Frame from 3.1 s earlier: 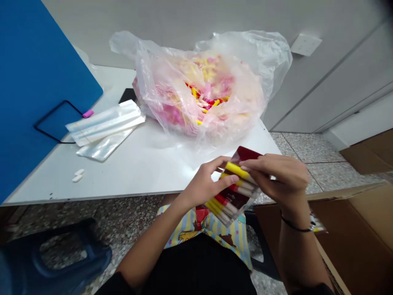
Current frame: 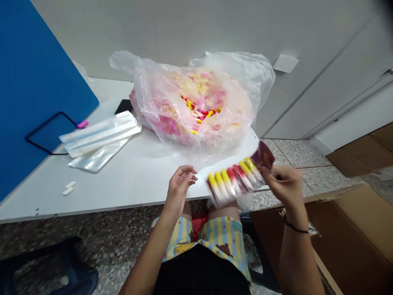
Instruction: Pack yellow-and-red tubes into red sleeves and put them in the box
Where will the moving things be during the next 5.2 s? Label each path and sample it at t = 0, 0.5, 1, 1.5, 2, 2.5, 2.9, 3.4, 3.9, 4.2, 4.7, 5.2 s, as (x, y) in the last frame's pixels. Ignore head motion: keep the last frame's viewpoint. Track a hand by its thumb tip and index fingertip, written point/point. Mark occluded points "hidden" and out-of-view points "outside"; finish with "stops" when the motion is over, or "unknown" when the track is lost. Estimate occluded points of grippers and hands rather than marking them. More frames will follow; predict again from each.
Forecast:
clear packet of yellow and red tubes: (233, 182) (249, 189) (235, 193) (236, 175) (232, 167) (219, 179) (212, 181) (216, 173) (223, 169) (220, 170) (226, 166) (232, 160)
dark red printed card: (261, 158) (292, 157) (261, 167) (254, 173) (258, 165) (235, 160) (237, 184) (225, 156) (248, 157) (249, 163) (258, 152) (271, 136)
left hand: (193, 172)/(192, 169) (191, 173)/(190, 170) (226, 182)/(228, 171) (230, 168)/(230, 171) (203, 175)/(199, 167) (217, 183)/(213, 173) (215, 180)/(217, 176) (210, 175)/(212, 175) (210, 168)/(208, 164) (207, 167)/(205, 159) (208, 169)/(205, 161) (208, 171)/(208, 164)
right hand: (288, 174)/(284, 183) (279, 172)/(281, 183) (251, 177)/(263, 190) (236, 172)/(234, 162) (240, 165)/(234, 165) (226, 168)/(221, 164) (226, 177)/(218, 173) (219, 159)/(215, 150) (249, 157)/(245, 153) (247, 164)/(247, 156) unknown

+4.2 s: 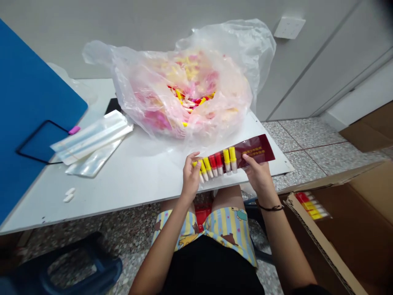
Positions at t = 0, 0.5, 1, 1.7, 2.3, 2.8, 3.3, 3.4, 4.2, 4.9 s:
clear packet of yellow and red tubes: (216, 165) (220, 160) (225, 154) (200, 159) (199, 161) (209, 169) (200, 173) (207, 172) (226, 153) (205, 153)
dark red printed card: (246, 153) (250, 142) (257, 123) (216, 154) (213, 156) (196, 150) (182, 156) (193, 151) (257, 130) (209, 139)
left hand: (201, 162)/(199, 154) (201, 164)/(199, 157) (200, 168)/(201, 160) (186, 163)/(185, 159) (184, 158)/(183, 161) (197, 167)/(196, 163) (196, 170)/(204, 163) (201, 166)/(206, 166) (218, 155)/(219, 146) (225, 155)/(187, 146)

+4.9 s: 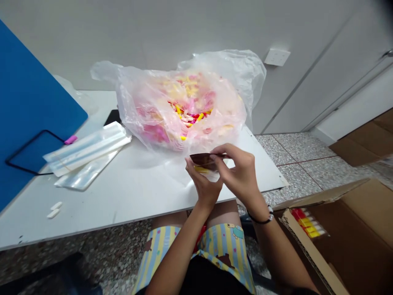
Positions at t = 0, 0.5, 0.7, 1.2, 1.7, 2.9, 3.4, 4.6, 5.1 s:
clear packet of yellow and red tubes: (203, 169) (192, 171) (196, 179) (200, 185) (209, 180) (208, 194) (215, 190) (215, 186) (215, 186)
dark red printed card: (206, 159) (253, 136) (240, 169) (205, 164) stops
left hand: (222, 171)/(185, 161) (211, 170)/(179, 143) (186, 165)/(179, 147) (190, 161)/(206, 153) (203, 172)/(207, 165) (202, 193)/(203, 188) (208, 201)/(208, 186) (216, 190)/(219, 181) (218, 190)/(218, 179)
right hand: (213, 159)/(209, 158) (284, 147)/(286, 152) (256, 165)/(270, 164) (224, 176)/(225, 172) (217, 181)/(220, 176) (217, 202)/(214, 189) (219, 196)/(221, 183) (235, 189)/(234, 180) (230, 194)/(228, 191)

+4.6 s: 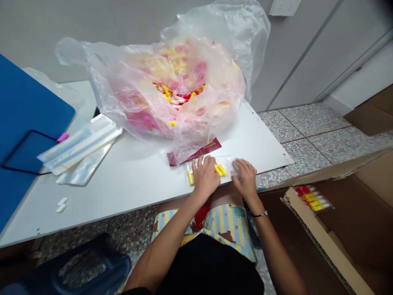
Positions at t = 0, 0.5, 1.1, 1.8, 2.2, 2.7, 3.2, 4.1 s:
clear packet of yellow and red tubes: (212, 170) (213, 169) (211, 168) (213, 169) (212, 167) (212, 165) (204, 164) (220, 184)
left hand: (213, 174)/(216, 164) (216, 174)/(215, 163) (211, 172)/(218, 164) (216, 174)/(217, 161) (215, 170)/(219, 159) (220, 174)/(219, 162) (221, 178)/(224, 160) (232, 183)/(228, 170)
right hand: (233, 172)/(232, 163) (228, 176)/(226, 174) (235, 179)/(237, 172) (226, 184)/(224, 178) (222, 182)/(220, 174) (224, 184)/(220, 176) (231, 184)/(226, 192) (243, 168)/(232, 172)

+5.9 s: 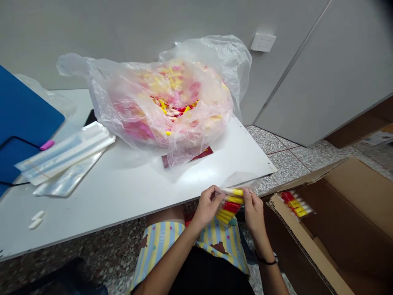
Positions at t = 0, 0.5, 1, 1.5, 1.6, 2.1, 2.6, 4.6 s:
clear packet of yellow and red tubes: (230, 205) (227, 207) (219, 207) (221, 187) (220, 187) (218, 187) (218, 191) (212, 174)
left hand: (226, 194)/(221, 199) (224, 190)/(224, 193) (219, 183)/(219, 189) (218, 182)/(219, 177) (217, 181)/(217, 178) (216, 179)/(211, 184) (213, 179)/(213, 185) unknown
right hand: (245, 190)/(237, 192) (243, 184)/(229, 183) (229, 189)/(221, 179) (240, 161)/(226, 158) (237, 160)/(223, 157) (230, 165)/(221, 160) (227, 173)/(223, 166) (229, 164)/(212, 155)

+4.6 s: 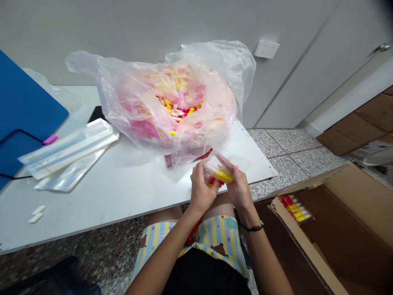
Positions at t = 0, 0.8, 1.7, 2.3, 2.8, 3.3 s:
clear packet of yellow and red tubes: (217, 174) (213, 170) (214, 177) (216, 178) (219, 177) (208, 178)
right hand: (235, 165)/(217, 155) (228, 154)/(212, 155) (225, 155)/(215, 158) (229, 159)/(220, 157) (234, 157)/(220, 154) (224, 158)/(212, 149)

